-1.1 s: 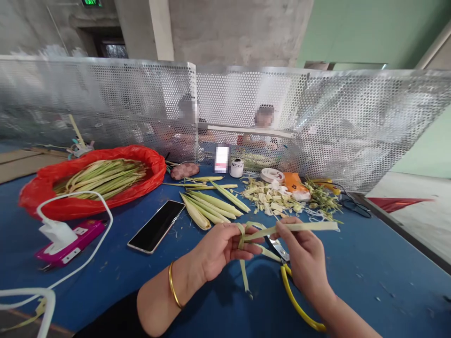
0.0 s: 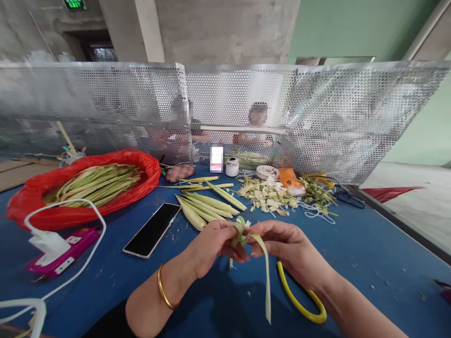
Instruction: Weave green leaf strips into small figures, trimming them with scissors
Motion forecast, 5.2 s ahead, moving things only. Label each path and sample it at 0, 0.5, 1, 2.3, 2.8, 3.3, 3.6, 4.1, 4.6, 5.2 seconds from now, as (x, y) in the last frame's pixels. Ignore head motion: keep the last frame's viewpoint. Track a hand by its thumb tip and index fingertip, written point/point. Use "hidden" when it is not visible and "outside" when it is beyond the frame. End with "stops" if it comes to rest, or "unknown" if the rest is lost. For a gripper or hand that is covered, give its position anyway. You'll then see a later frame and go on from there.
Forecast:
green leaf strip weaving: (242, 236) (252, 246) (254, 244) (246, 235) (235, 227) (241, 227) (245, 229) (250, 235) (257, 236) (262, 241)
left hand: (246, 226)/(252, 240) (258, 243)/(264, 266) (258, 248)/(259, 256) (247, 230)/(243, 223) (237, 220)/(229, 216) (243, 225)/(238, 221) (246, 226)/(239, 221) (254, 234)/(250, 231) (269, 237)/(268, 249) (259, 243)/(265, 235)
right hand: (259, 241)/(252, 235) (258, 237)/(259, 244) (257, 236)/(257, 244) (259, 223)/(257, 235) (260, 239)/(250, 228) (298, 210)/(291, 212) (265, 221)/(267, 236) (259, 230)/(259, 238) (261, 227)/(260, 235) (254, 221)/(259, 229)

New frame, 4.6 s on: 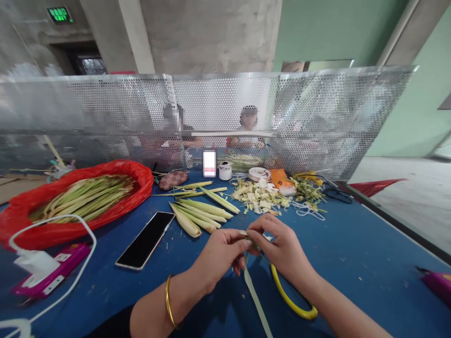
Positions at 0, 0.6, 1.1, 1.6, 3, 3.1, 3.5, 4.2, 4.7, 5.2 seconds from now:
green leaf strip weaving: (247, 239) (252, 244) (259, 262) (257, 248) (230, 215) (231, 217) stops
left hand: (258, 239)/(258, 251) (250, 246)/(256, 238) (258, 268)/(260, 283) (259, 257)/(264, 262) (235, 214)/(237, 222) (237, 215)/(238, 223) (238, 220)/(236, 220) (237, 221)/(234, 217) (240, 223)/(239, 223) (238, 223)/(240, 222)
right hand: (251, 230)/(251, 238) (244, 225)/(249, 232) (234, 200)/(238, 209) (244, 195)/(243, 195) (234, 238)/(236, 246) (232, 241)/(235, 250) (236, 238)/(245, 255) (246, 230)/(247, 236) (227, 245)/(227, 252) (230, 247)/(232, 262)

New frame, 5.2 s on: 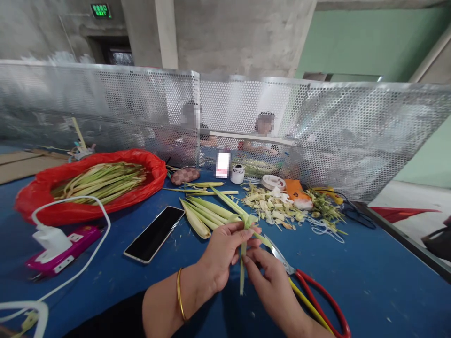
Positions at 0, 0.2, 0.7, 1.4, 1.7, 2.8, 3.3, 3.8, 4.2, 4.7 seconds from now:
green leaf strip weaving: (249, 225) (248, 223) (248, 223) (269, 250) stops
left hand: (257, 231)/(257, 230) (254, 227)/(257, 229) (251, 225)/(251, 221) (276, 247)/(276, 253) (275, 247)/(271, 248) (270, 256)/(267, 266) (262, 239)/(258, 255) (264, 234)/(260, 247) (272, 241)/(267, 255) (276, 249)/(270, 255)
right hand: (244, 255)/(245, 271) (244, 264)/(253, 284) (243, 285)/(248, 301) (274, 231)/(278, 244) (272, 233)/(274, 246) (266, 237)/(270, 253) (270, 232)/(274, 248) stops

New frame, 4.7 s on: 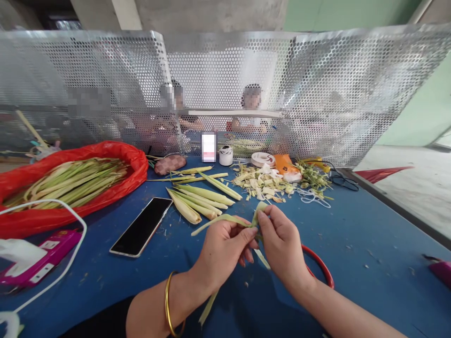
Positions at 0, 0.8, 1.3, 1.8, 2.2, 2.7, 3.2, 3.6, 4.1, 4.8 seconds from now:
green leaf strip weaving: (254, 228) (255, 236) (255, 248) (259, 251) (248, 224) (243, 222) (252, 226) (253, 227) stops
left hand: (261, 227)/(256, 233) (262, 232)/(266, 246) (267, 245)/(263, 270) (277, 262)/(271, 286) (247, 214)/(257, 227) (246, 214)/(243, 222) (253, 222)/(257, 233) (256, 225)/(253, 228) (263, 235)/(257, 233) (254, 228)/(251, 230)
right hand: (258, 211)/(261, 227) (255, 211)/(259, 227) (242, 228)/(250, 239) (244, 222)/(255, 235) (269, 203)/(268, 216) (243, 233)/(253, 250) (253, 212)/(257, 227) (251, 214)/(258, 229) (252, 214)/(256, 223) (260, 206)/(268, 226)

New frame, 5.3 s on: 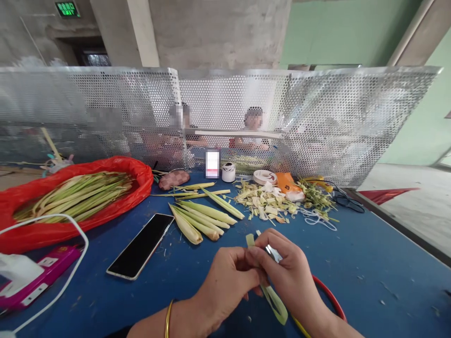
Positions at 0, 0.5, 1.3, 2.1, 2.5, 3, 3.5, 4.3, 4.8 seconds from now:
green leaf strip weaving: (261, 272) (244, 237) (251, 243) (246, 236) (247, 239) (255, 248) (258, 254) (252, 240) (251, 240)
left hand: (270, 273)/(267, 278) (242, 226)/(247, 236) (257, 247)/(251, 239) (241, 225)/(248, 232) (252, 239)/(246, 234) (254, 239)/(258, 253) (262, 256)/(259, 260) (256, 244)/(258, 239) (258, 245)/(253, 237)
right hand: (252, 243)/(256, 260) (233, 274)/(232, 277) (240, 263)/(236, 275) (256, 257)/(264, 273) (256, 249)/(257, 260) (257, 236)/(258, 245) (257, 239)/(266, 253) (245, 257)/(243, 268) (244, 258)/(243, 273)

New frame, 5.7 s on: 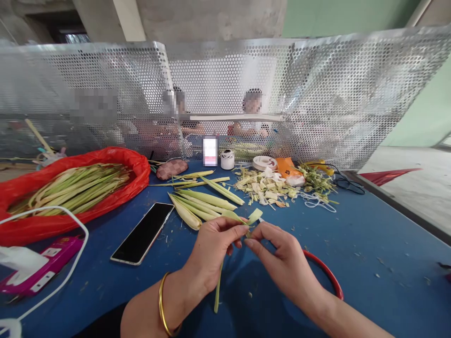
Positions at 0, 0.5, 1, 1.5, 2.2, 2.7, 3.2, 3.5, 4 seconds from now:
green leaf strip weaving: (249, 226) (259, 252) (262, 254) (263, 253) (250, 226) (247, 216) (249, 214) (252, 218) (246, 226)
left hand: (251, 227)/(249, 224) (267, 251)/(264, 258) (266, 252)/(262, 263) (267, 249)/(263, 258) (252, 228)/(248, 224) (242, 217)/(245, 215) (249, 223)/(253, 213) (253, 226)/(254, 218) (253, 229)/(249, 225)
right hand: (247, 237)/(252, 251) (251, 231)/(255, 241) (256, 223)/(255, 231) (253, 227)/(256, 237) (254, 233)/(259, 245) (252, 244)/(246, 245) (235, 240)/(232, 245) (238, 238)/(236, 246) (242, 249)/(247, 261)

